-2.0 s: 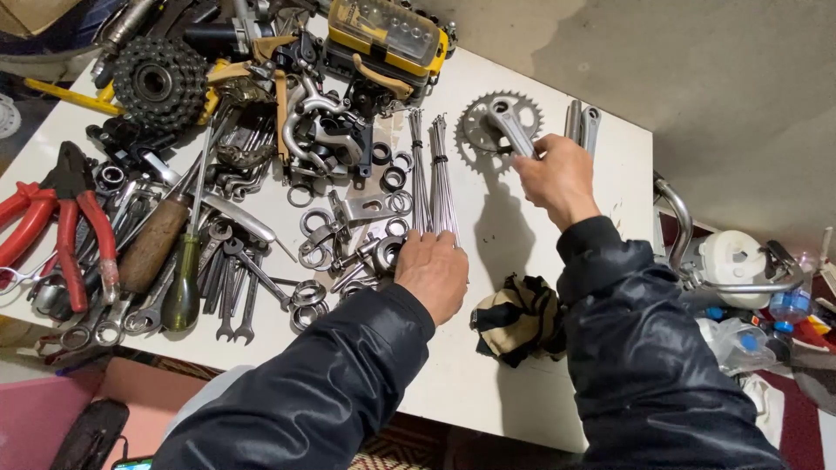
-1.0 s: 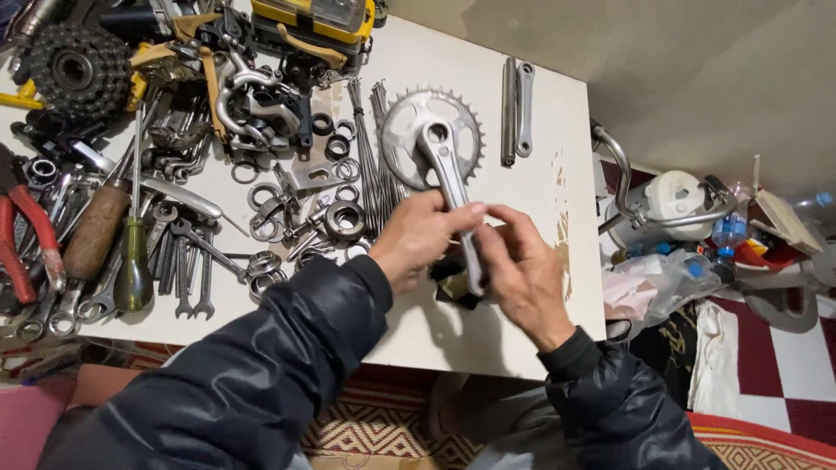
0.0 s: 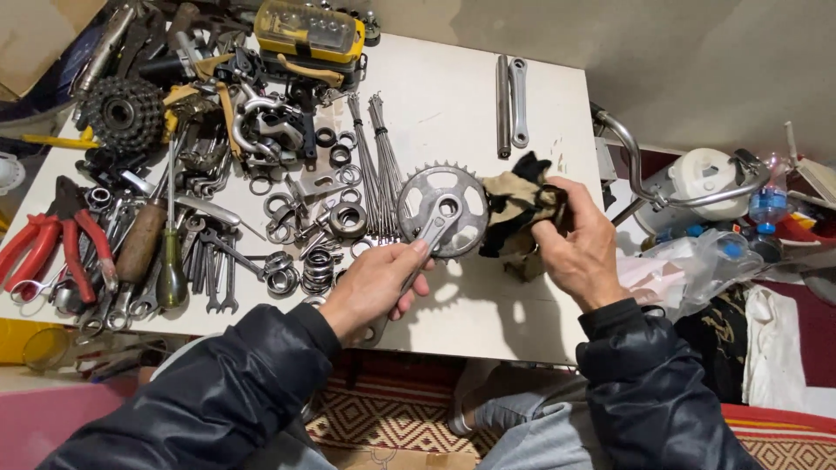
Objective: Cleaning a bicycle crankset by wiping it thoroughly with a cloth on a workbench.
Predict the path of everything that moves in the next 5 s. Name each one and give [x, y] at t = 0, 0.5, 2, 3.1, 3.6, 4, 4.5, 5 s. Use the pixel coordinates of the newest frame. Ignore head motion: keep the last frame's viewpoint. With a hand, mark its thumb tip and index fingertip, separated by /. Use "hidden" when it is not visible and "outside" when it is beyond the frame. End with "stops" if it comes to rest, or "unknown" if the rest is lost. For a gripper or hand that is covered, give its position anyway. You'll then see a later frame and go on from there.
silver crankset with toothed chainring: [440, 218] [412, 197] [424, 202] [442, 214] stops
black and tan striped cloth: [522, 211] [495, 259] [493, 261] [461, 249] [458, 253] [456, 256] [451, 259] [453, 266]
left hand: [421, 242]/[427, 276] [402, 231]/[409, 256] [417, 240]/[414, 267] [418, 242]/[423, 281] [420, 245]/[427, 284] [422, 243]/[429, 285] stops
right hand: [542, 226]/[545, 181] [507, 290]/[548, 247] [519, 314]/[531, 294] [472, 241]/[473, 237] [473, 232]/[476, 232] [476, 223]/[484, 219] [469, 227]/[477, 223] [468, 230]/[477, 228]

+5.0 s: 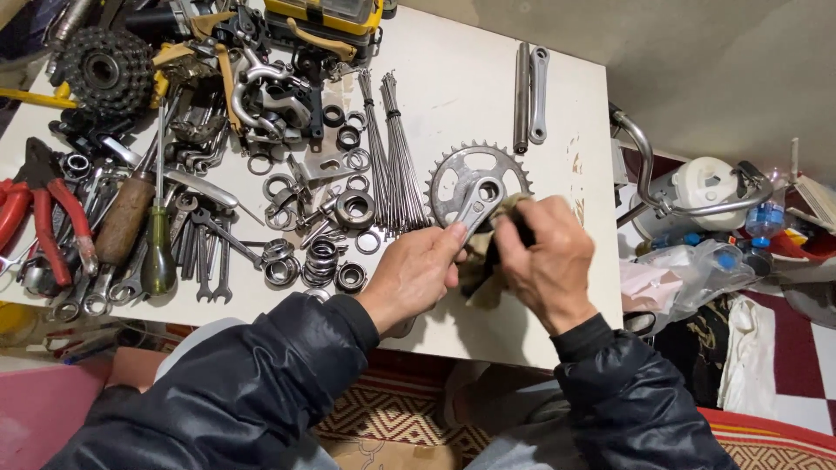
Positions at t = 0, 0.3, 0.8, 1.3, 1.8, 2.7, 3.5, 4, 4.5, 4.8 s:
silver crankset with toothed chainring: [478, 197] [473, 193] [472, 187] [467, 182] [467, 182] [473, 187] [466, 180] [469, 178] [480, 188] [477, 189]
black and tan striped cloth: [489, 252] [475, 251] [489, 242] [486, 233] [488, 230] [487, 251] [496, 244] [514, 235] [489, 244] [494, 241]
left hand: [455, 227]/[458, 265] [452, 217]/[453, 267] [452, 219]/[457, 263] [448, 213]/[454, 255] [452, 210]/[457, 263] [448, 216]/[456, 263] [444, 209]/[454, 259] [457, 236]/[452, 240] [463, 258]/[457, 245] [463, 257]/[458, 248]
right hand: [500, 217]/[510, 215] [478, 226]/[483, 229] [507, 211]/[512, 211] [486, 221]/[498, 204] [475, 217]/[494, 205] [493, 233]/[489, 209] [526, 200]/[528, 181] [541, 194]/[553, 162] [499, 211]/[492, 191] [515, 198]/[511, 178]

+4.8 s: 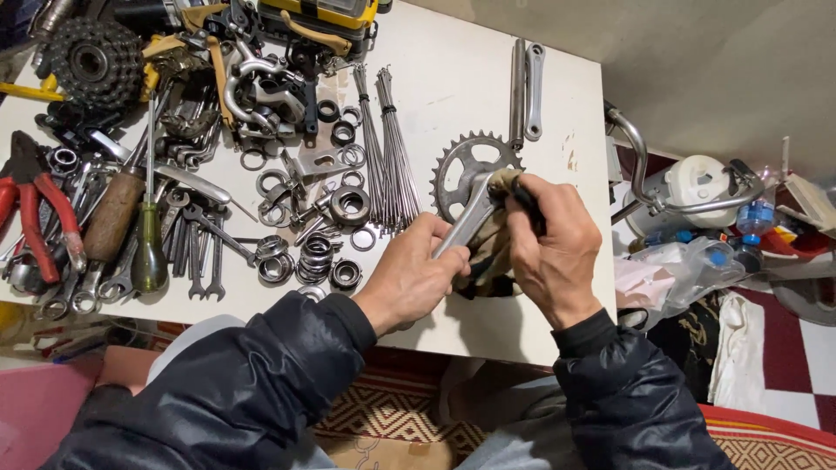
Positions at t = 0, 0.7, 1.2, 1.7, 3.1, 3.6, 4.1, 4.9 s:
silver crankset with toothed chainring: [477, 189] [466, 189] [467, 185] [472, 186] [488, 196] [493, 200] stops
black and tan striped cloth: [494, 242] [475, 256] [475, 259] [480, 259] [505, 248] [510, 266] stops
left hand: [462, 258]/[457, 248] [447, 224]/[445, 248] [447, 221]/[448, 249] [454, 222]/[452, 249] [470, 233]/[462, 264] [468, 233]/[464, 263] [472, 244]/[465, 270] [472, 240]/[465, 267]
right hand: [515, 199]/[511, 178] [475, 244]/[479, 219] [476, 246]/[473, 225] [487, 235]/[487, 215] [535, 205]/[539, 188] [532, 222]/[532, 205] [542, 216]/[538, 202] [537, 216]/[536, 198]

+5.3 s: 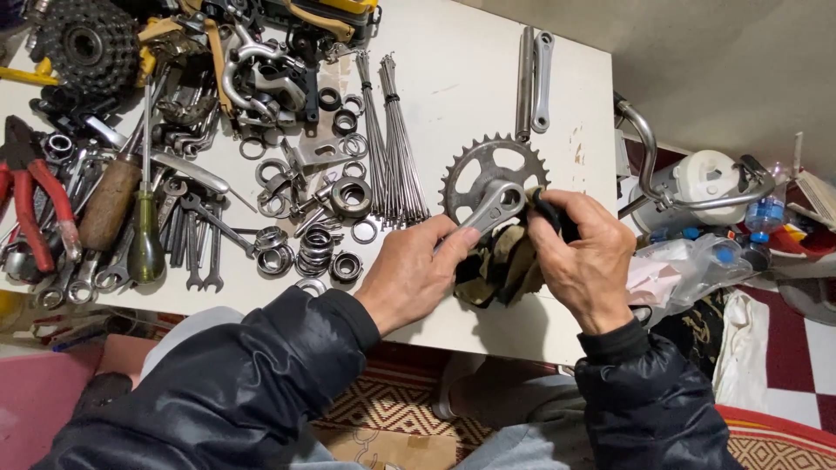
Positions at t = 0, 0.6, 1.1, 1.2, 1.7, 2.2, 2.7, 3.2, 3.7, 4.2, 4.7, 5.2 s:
silver crankset with toothed chainring: [494, 193] [487, 188] [484, 183] [487, 183] [484, 186] [494, 201] [494, 204] [493, 205] [495, 208] [500, 222] [498, 222] [495, 216]
black and tan striped cloth: [503, 258] [505, 262] [504, 252] [504, 253] [495, 258] [516, 244] [513, 242] [511, 250] [518, 243] [513, 257] stops
left hand: [470, 228]/[459, 256] [466, 223]/[457, 255] [465, 221]/[459, 252] [465, 223]/[459, 254] [465, 224]/[458, 256] [468, 233]/[460, 260] [470, 237]/[461, 261] [468, 240]/[457, 262] [472, 242]/[457, 265] [475, 254]/[450, 269] [474, 255]/[450, 270] [469, 247]/[446, 264]
right hand: [537, 213]/[535, 198] [533, 225]/[532, 210] [534, 205]/[537, 189] [533, 211]/[536, 196] [513, 214]/[519, 202] [533, 188]/[538, 173] [539, 185]/[542, 172] [524, 199]/[526, 187] [541, 185]/[542, 167] [528, 206]/[514, 194] [525, 208]/[512, 198] [521, 203]/[509, 190]

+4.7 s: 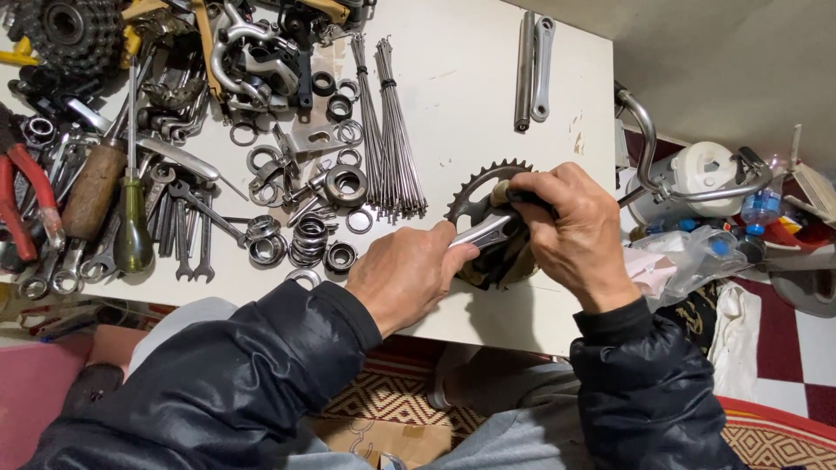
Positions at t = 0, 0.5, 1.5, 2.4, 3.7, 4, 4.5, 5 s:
silver crankset with toothed chainring: [494, 213] [491, 207] [485, 194] stops
left hand: [469, 247]/[444, 262] [464, 238]/[441, 256] [460, 230]/[448, 249] [464, 236]/[449, 252] [454, 242]/[439, 248] [457, 242]/[441, 249] [453, 245]/[438, 251] [455, 240]/[441, 244]
right hand: [521, 199]/[508, 188] [517, 193]/[505, 180] [526, 186]/[527, 172] [531, 188]/[531, 173] [513, 182]/[518, 169] [544, 183]/[519, 175] [518, 193]/[515, 173] [535, 179]/[535, 173]

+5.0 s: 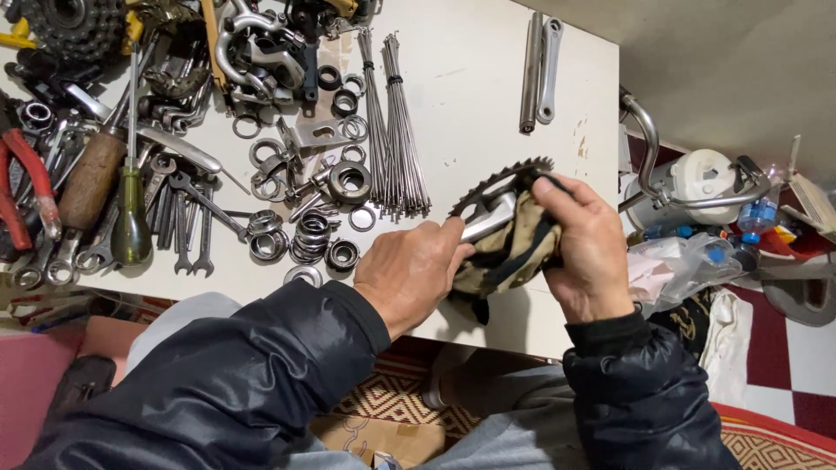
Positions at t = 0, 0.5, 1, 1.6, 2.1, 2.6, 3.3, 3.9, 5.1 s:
silver crankset with toothed chainring: [496, 200] [495, 194] [485, 161] [485, 144] [487, 144] [489, 142] [506, 177] stops
black and tan striped cloth: [511, 245] [528, 241] [503, 241] [487, 255] [491, 249] [488, 250] [516, 245] [510, 245] [523, 239]
left hand: [463, 241]/[448, 245] [465, 244]/[448, 244] [465, 223]/[449, 225] [471, 232]/[456, 205] [490, 232]/[464, 206] [477, 228]/[464, 207] [469, 231]/[461, 232] [464, 231]/[456, 225] [462, 227]/[458, 211]
right hand: [546, 183]/[545, 177] [614, 169]/[611, 193] [545, 200]/[545, 188] [499, 224]/[506, 211] [534, 212]/[530, 205] [509, 231]/[512, 228] [552, 192]/[552, 177] [540, 205]/[533, 165] [553, 203]/[545, 155]

